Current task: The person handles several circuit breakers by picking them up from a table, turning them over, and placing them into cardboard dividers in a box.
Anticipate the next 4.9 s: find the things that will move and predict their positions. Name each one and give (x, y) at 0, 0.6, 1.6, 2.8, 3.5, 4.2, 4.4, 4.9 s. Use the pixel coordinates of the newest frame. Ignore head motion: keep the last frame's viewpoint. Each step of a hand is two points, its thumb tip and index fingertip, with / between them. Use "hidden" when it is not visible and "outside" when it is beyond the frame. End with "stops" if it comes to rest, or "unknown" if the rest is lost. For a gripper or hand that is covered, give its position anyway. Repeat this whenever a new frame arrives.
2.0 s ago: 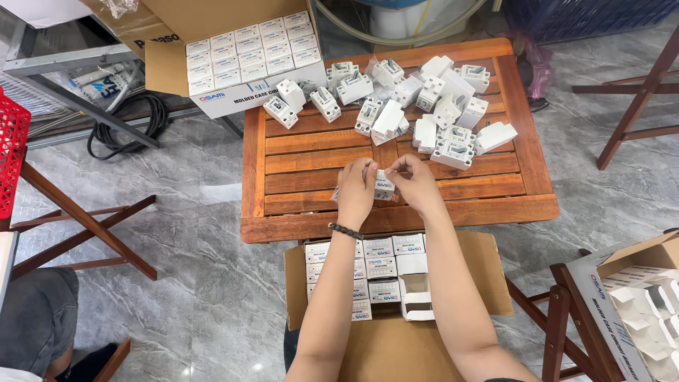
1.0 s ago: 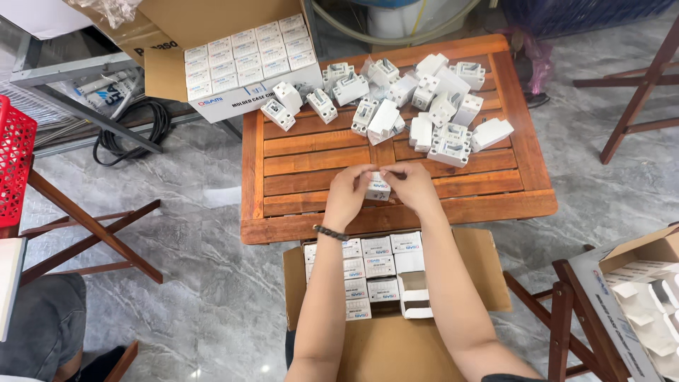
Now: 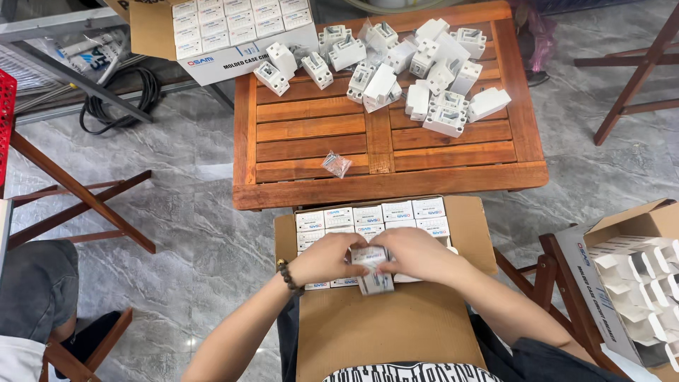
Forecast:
small white printed product box: hidden hidden (401, 250) (379, 172) stops
white circuit breaker: (379, 86) (379, 86) (379, 86) (379, 86) (364, 85) (365, 136) (372, 134) (370, 122)
left hand: (366, 271)/(366, 246) (373, 284)/(370, 270) (400, 269)/(396, 216) (351, 138)/(361, 103) (365, 103)/(361, 76) (338, 152)/(339, 115) (344, 154)/(345, 114) (356, 148)/(339, 100)
right hand: (375, 273)/(373, 247) (388, 294)/(386, 264) (411, 266)/(409, 251) (388, 195)/(398, 145) (405, 207)/(415, 159) (428, 138)/(434, 104) (433, 124)/(420, 100) (391, 140)/(405, 99)

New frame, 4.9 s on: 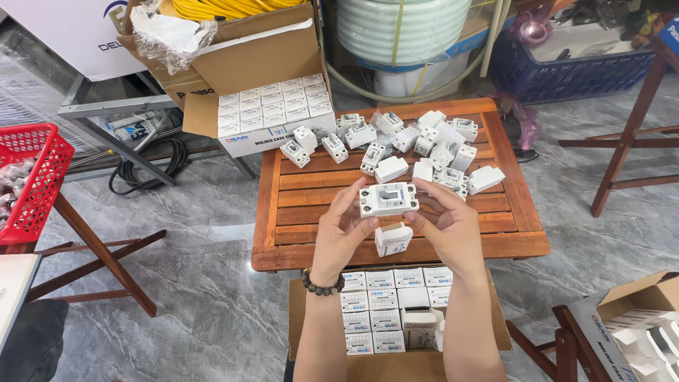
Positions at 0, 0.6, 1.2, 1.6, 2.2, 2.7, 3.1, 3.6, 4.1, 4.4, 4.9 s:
white circuit breaker: (388, 198) (383, 198) (380, 194) (377, 193) (390, 197) (394, 200) (392, 201) (390, 201) (382, 206) stops
left hand: (377, 220)/(361, 180) (387, 218)/(370, 186) (386, 214)/(372, 187) (385, 214)/(362, 177) (387, 217)/(368, 177) (391, 218)/(371, 176) (388, 220)/(356, 178) (386, 221)/(353, 186) (387, 221)/(357, 192) (391, 221)/(367, 194) (395, 220)/(368, 182)
right hand: (407, 213)/(416, 181) (402, 216)/(410, 184) (393, 215)/(403, 187) (390, 217)/(398, 191) (398, 217)/(411, 182) (402, 214)/(414, 183) (404, 210)/(411, 189) (409, 207)/(416, 185) (399, 208)/(401, 196) (401, 208)/(398, 198) (395, 206)/(389, 191)

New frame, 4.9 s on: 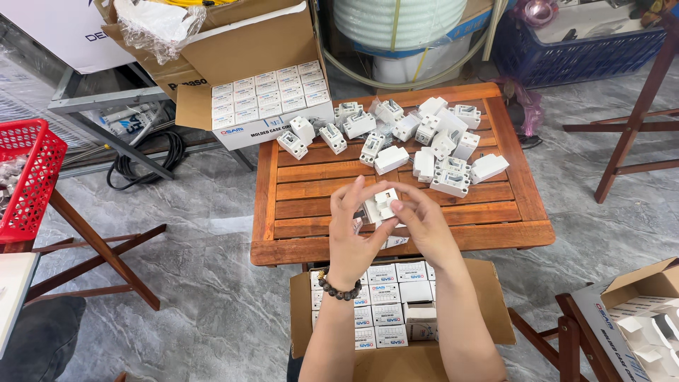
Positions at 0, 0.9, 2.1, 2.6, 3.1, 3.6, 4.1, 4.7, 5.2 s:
white circuit breaker: (382, 206) (393, 200) (380, 206) (368, 208) (390, 208) (401, 211) (377, 208) (385, 206) (376, 202)
left hand: (396, 217)/(367, 177) (400, 218)/(384, 186) (401, 216)/(374, 180) (381, 204)/(363, 198) (347, 225)/(378, 178) (390, 225)/(393, 178) (386, 203)/(369, 191) (386, 223)/(378, 187) (380, 219)/(366, 190)
right hand: (396, 201)/(389, 185) (430, 185)/(408, 169) (445, 235)/(380, 180) (428, 233)/(367, 187) (371, 218)/(386, 192) (418, 195)/(402, 196) (413, 237)/(383, 183) (444, 220)/(396, 174) (389, 245)/(391, 215)

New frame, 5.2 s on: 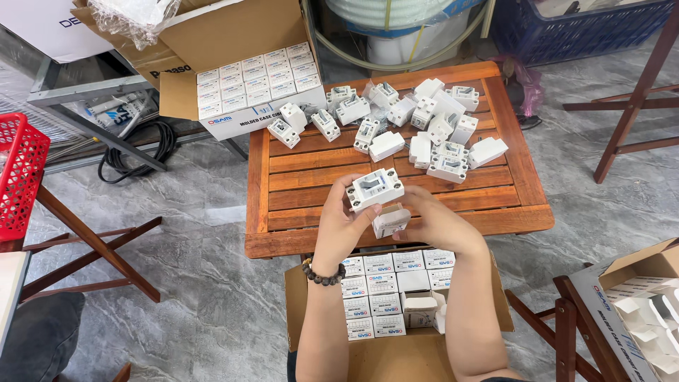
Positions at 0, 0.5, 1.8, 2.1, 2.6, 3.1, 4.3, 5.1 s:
small white printed product box: (392, 223) (385, 218) (374, 226) (380, 228) (391, 223) (388, 218) (386, 217) (381, 209)
white circuit breaker: (375, 189) (380, 190) (361, 193) (364, 200) (374, 203) stops
left hand: (378, 206)/(364, 177) (383, 203)/(368, 178) (362, 209)/(347, 182) (368, 212)/(357, 184) (377, 214)/(370, 183) (376, 212)/(377, 184) (370, 211)/(377, 202) (339, 206)/(337, 195)
right hand: (388, 233)/(390, 202) (380, 226)/(381, 214) (380, 235)/(380, 208) (386, 233)/(385, 207) (396, 230)/(392, 202) (392, 225)/(392, 194) (390, 223)/(397, 206) (389, 215)/(391, 196)

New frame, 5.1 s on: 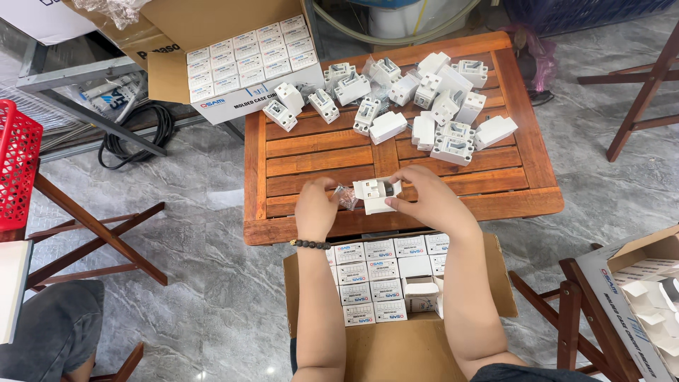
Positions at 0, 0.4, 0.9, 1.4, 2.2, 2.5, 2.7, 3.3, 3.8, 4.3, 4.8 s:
small white printed product box: (379, 197) (376, 196) (373, 199) (376, 215) stops
small clear bag of screws: (346, 197) (346, 197) (336, 175) (382, 193) (376, 197) (375, 194) (382, 190) (394, 185) (389, 186) (385, 196) (382, 198)
left hand: (337, 193)/(335, 181) (339, 198)/(332, 190) (342, 173)/(341, 173) (377, 190)/(377, 186) (375, 193)/(376, 186) (368, 189)/(365, 180) (372, 194)/(361, 169) (384, 213)/(374, 184) (381, 211)/(385, 202) (373, 200)/(375, 191) (371, 203)/(373, 195)
right hand: (388, 203)/(391, 183) (391, 200)/(397, 179) (385, 190)/(390, 176) (380, 199)/(383, 186) (376, 203)/(376, 196) (382, 205)/(384, 189) (389, 194)/(393, 188) (402, 182)/(409, 188) (399, 189)/(407, 190) (391, 190)/(410, 183) (386, 193)/(409, 179)

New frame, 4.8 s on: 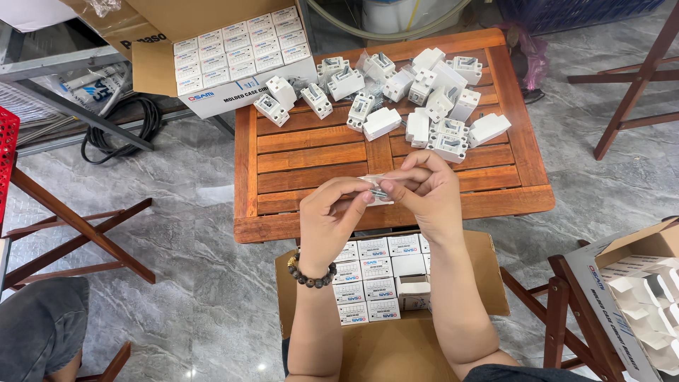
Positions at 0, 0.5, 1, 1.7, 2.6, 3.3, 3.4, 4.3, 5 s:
small white printed product box: (379, 202) (379, 202) (379, 202) (379, 202) (379, 202) (381, 188) (382, 188) (384, 185) (385, 184)
small clear bag of screws: (378, 188) (377, 190) (373, 186) (370, 186) (373, 174) hidden hidden hidden hidden
left hand: (367, 192)/(369, 185) (364, 196)/(371, 185) (361, 190)/(369, 181) (363, 192)/(362, 184) (363, 178)/(362, 173) (374, 185)/(380, 182) (376, 183)/(380, 178) (371, 191)/(383, 171) (374, 191)/(380, 177)
right hand: (382, 183)/(405, 169) (379, 185)/(392, 166) (380, 179)/(380, 170) (376, 185)/(380, 174) (387, 176)/(387, 169) (386, 200)/(387, 171) (384, 201)/(384, 172) (384, 194)/(384, 169) (384, 195)/(387, 169)

